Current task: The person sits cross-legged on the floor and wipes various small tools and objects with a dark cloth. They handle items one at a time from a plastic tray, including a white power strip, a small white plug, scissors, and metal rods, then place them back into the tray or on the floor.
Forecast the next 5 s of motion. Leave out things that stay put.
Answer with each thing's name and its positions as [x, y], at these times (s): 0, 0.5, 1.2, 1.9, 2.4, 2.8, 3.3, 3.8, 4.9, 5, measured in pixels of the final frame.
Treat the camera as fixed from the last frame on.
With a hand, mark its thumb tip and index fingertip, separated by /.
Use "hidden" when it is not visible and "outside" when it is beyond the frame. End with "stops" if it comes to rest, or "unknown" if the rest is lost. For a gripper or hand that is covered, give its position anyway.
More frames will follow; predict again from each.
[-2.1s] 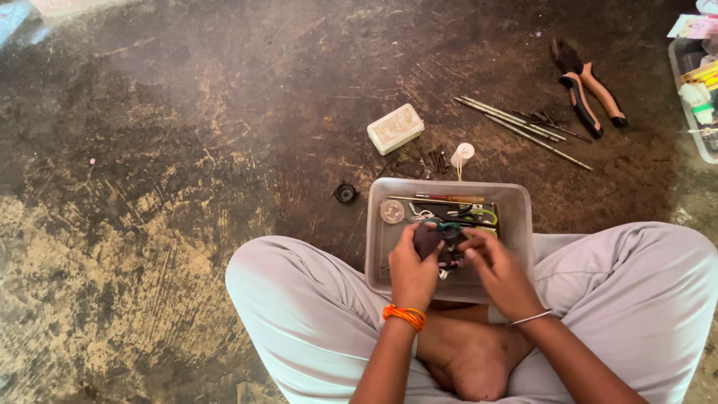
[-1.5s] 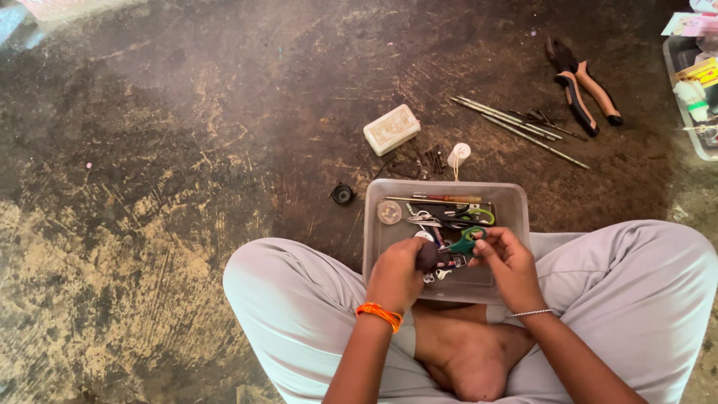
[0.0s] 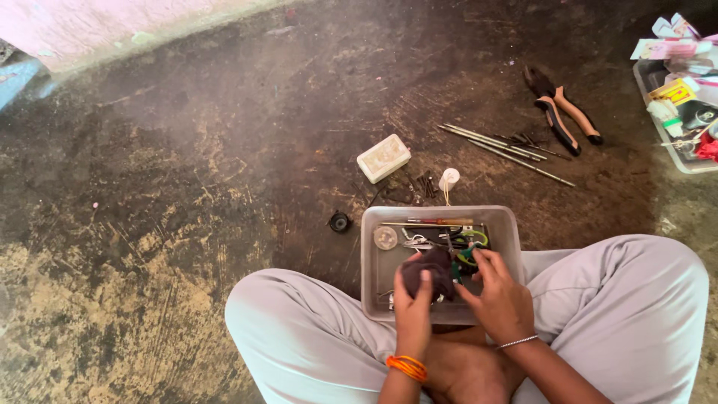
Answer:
dark cloth: [429, 273] [431, 263] [442, 259] [400, 253] [388, 260] [374, 256] [442, 268] [397, 254] [422, 270] [420, 267]
small teal-handled scissors: [459, 264] [459, 258] [465, 269] [446, 277] [444, 303] [457, 273] [465, 274] [457, 269] [439, 263] [436, 262]
left hand: [426, 270]/[416, 252] [447, 260]/[427, 248] [453, 257]/[437, 241] [410, 249]/[406, 235] [388, 249]/[392, 243] [378, 250]/[377, 240] [454, 266]/[437, 251] [409, 250]/[397, 241] [425, 280]/[421, 260] [423, 274]/[417, 255]
right hand: [461, 286]/[475, 253] [455, 287]/[473, 254] [457, 290]/[472, 256] [447, 299]/[462, 263] [443, 316]/[443, 309] [453, 285]/[443, 275] [468, 286]/[466, 274] [462, 284]/[466, 269] [470, 310]/[439, 282] [467, 305]/[441, 278]

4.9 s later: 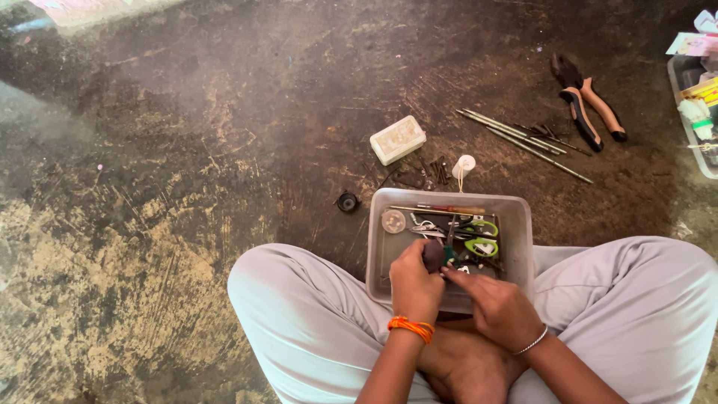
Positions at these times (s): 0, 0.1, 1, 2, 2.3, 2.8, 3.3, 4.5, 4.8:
dark cloth: [433, 255] [431, 252] [312, 210] [402, 247] [435, 260] [443, 260] [434, 260] stops
small teal-handled scissors: [449, 249] [447, 248] [325, 213] [332, 224] stops
bunch of long silver rods: [521, 138] [521, 138] [521, 138] [521, 138] [521, 138] [511, 128] [517, 129] [560, 164] [560, 164]
left hand: [436, 265]/[433, 245] [434, 259]/[429, 240] [311, 221]/[309, 205] [398, 256]/[405, 226] [433, 270]/[441, 244] [435, 270]/[444, 241] [437, 264]/[438, 244] [439, 263]/[437, 239] [437, 264]/[437, 237]
right hand: [479, 298]/[449, 268] [476, 292]/[453, 264] [448, 286]/[440, 281] [473, 274]/[461, 262] [541, 200]/[535, 186] [528, 150]/[531, 123] [525, 147]/[541, 132] [564, 187]/[593, 176] [553, 150]/[578, 124]

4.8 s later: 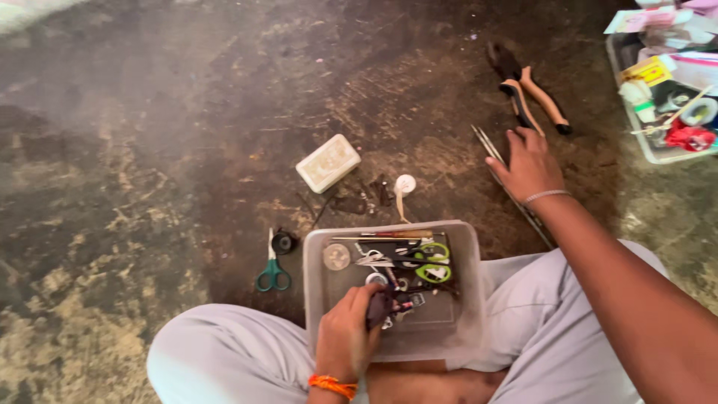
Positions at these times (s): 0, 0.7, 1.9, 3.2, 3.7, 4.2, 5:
dark cloth: [378, 307] [377, 305] [377, 303] [375, 304] [377, 299] [412, 292] [361, 269]
bunch of long silver rods: [500, 172] [509, 191] stops
left hand: [383, 314]/[378, 287] [381, 313]/[376, 288] [379, 315]/[375, 289] [380, 315]/[373, 290] [381, 315]/[372, 288] [416, 290]/[407, 272] [362, 260]/[367, 253]
right hand: [491, 160]/[512, 129] [555, 190]/[561, 173] [557, 191]/[565, 178] [543, 213]/[550, 212] [555, 208]/[557, 204] [446, 296]/[444, 280] [430, 338]/[427, 329]

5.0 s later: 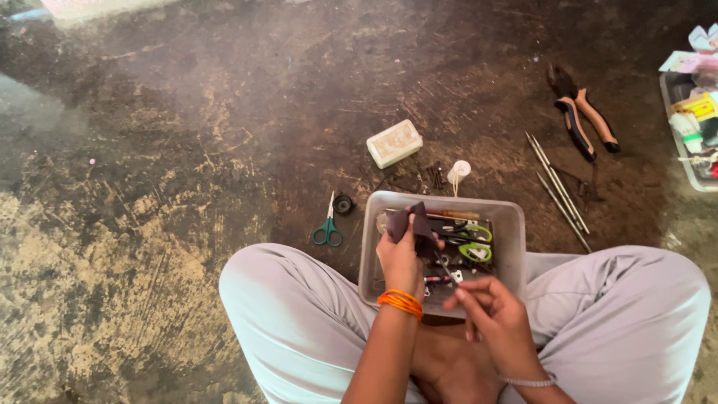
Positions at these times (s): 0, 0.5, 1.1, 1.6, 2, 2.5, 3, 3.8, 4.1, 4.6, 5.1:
dark cloth: [408, 224] [425, 203] [459, 247] [465, 246] [452, 260] [469, 263] [454, 261] [329, 209] [336, 212] [335, 215] [387, 233]
thin dark screwdriver shaft: [448, 273] [442, 246] [484, 226] [500, 214] [527, 213] [508, 217] [476, 228] [333, 160] [354, 181] [355, 191] [366, 218]
left hand: [413, 216]/[416, 212] [426, 194]/[425, 192] [463, 248]/[460, 231] [464, 252]/[467, 227] [443, 264]/[446, 239] [475, 270]/[472, 246] [452, 274]/[457, 252] [336, 201]/[321, 197] [337, 227]/[331, 219] [334, 227]/[329, 216] [390, 243]/[385, 217]
right hand: [463, 294]/[460, 288] [452, 275]/[459, 276] [481, 231]/[472, 227] [483, 229]/[473, 226] [511, 218]/[500, 217] [492, 235]/[485, 228] [470, 248]/[464, 245] [475, 243]/[468, 241] [451, 276]/[449, 270] [450, 273]/[449, 266] [517, 228]/[515, 219]

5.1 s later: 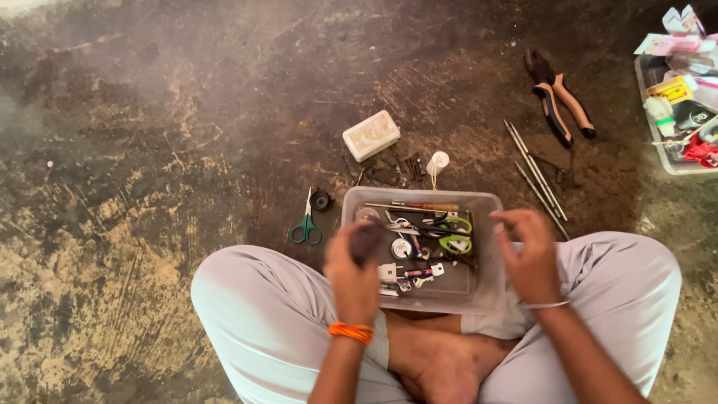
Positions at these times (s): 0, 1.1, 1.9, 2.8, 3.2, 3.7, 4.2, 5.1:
dark cloth: [367, 241] [443, 269] [421, 244] [411, 251] [432, 244] [413, 240] [440, 248] [460, 262]
short dark metal bit: [546, 162] [554, 160] hidden [432, 258] [430, 264] [429, 272] [442, 262] [465, 243]
left hand: [371, 251]/[364, 225] [437, 281]/[442, 255] [435, 241]/[424, 238] [393, 238]/[400, 232] [417, 242]/[433, 236] [403, 230]/[409, 228] [432, 239]/[438, 237] [469, 268]/[462, 252]
right hand: [498, 229]/[496, 219] [557, 190]/[551, 169] [528, 225]/[521, 199] [453, 289]/[437, 264] [453, 281]/[447, 256] [446, 285]/[439, 265] [452, 281]/[456, 273] [477, 236]/[466, 235]

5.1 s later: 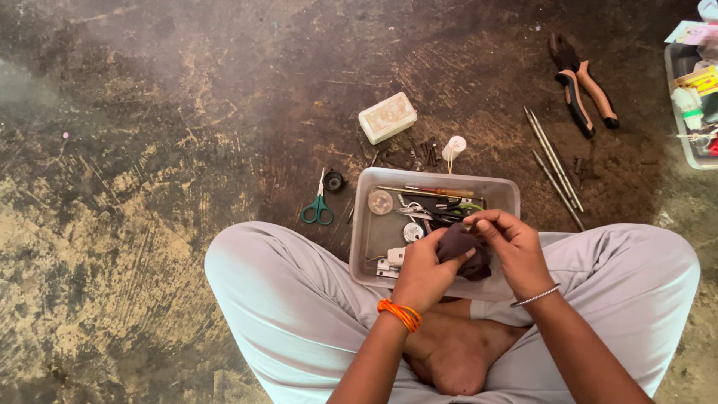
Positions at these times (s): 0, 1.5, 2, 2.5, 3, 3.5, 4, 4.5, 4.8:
dark cloth: [461, 247] [425, 238] [432, 243] [429, 239] [423, 234] [326, 199] [326, 198] [322, 205] [405, 231]
short dark metal bit: [468, 228] [455, 238] [454, 254] [451, 251] hidden hidden hidden hidden [357, 167]
left hand: [470, 253]/[464, 237] [426, 229]/[422, 225] [443, 241]/[436, 234] [447, 245]/[438, 233] [432, 232]/[424, 223] [323, 193]/[317, 186] [329, 189]/[324, 185] [328, 198]/[320, 189] [412, 239]/[408, 216]
right hand: [481, 223]/[470, 222] [465, 248]/[467, 236] [458, 259]/[467, 252] [455, 259]/[466, 248] [457, 259]/[456, 245] [463, 253]/[461, 241] [452, 258]/[449, 248] [452, 259]/[447, 247] [463, 249]/[459, 238]

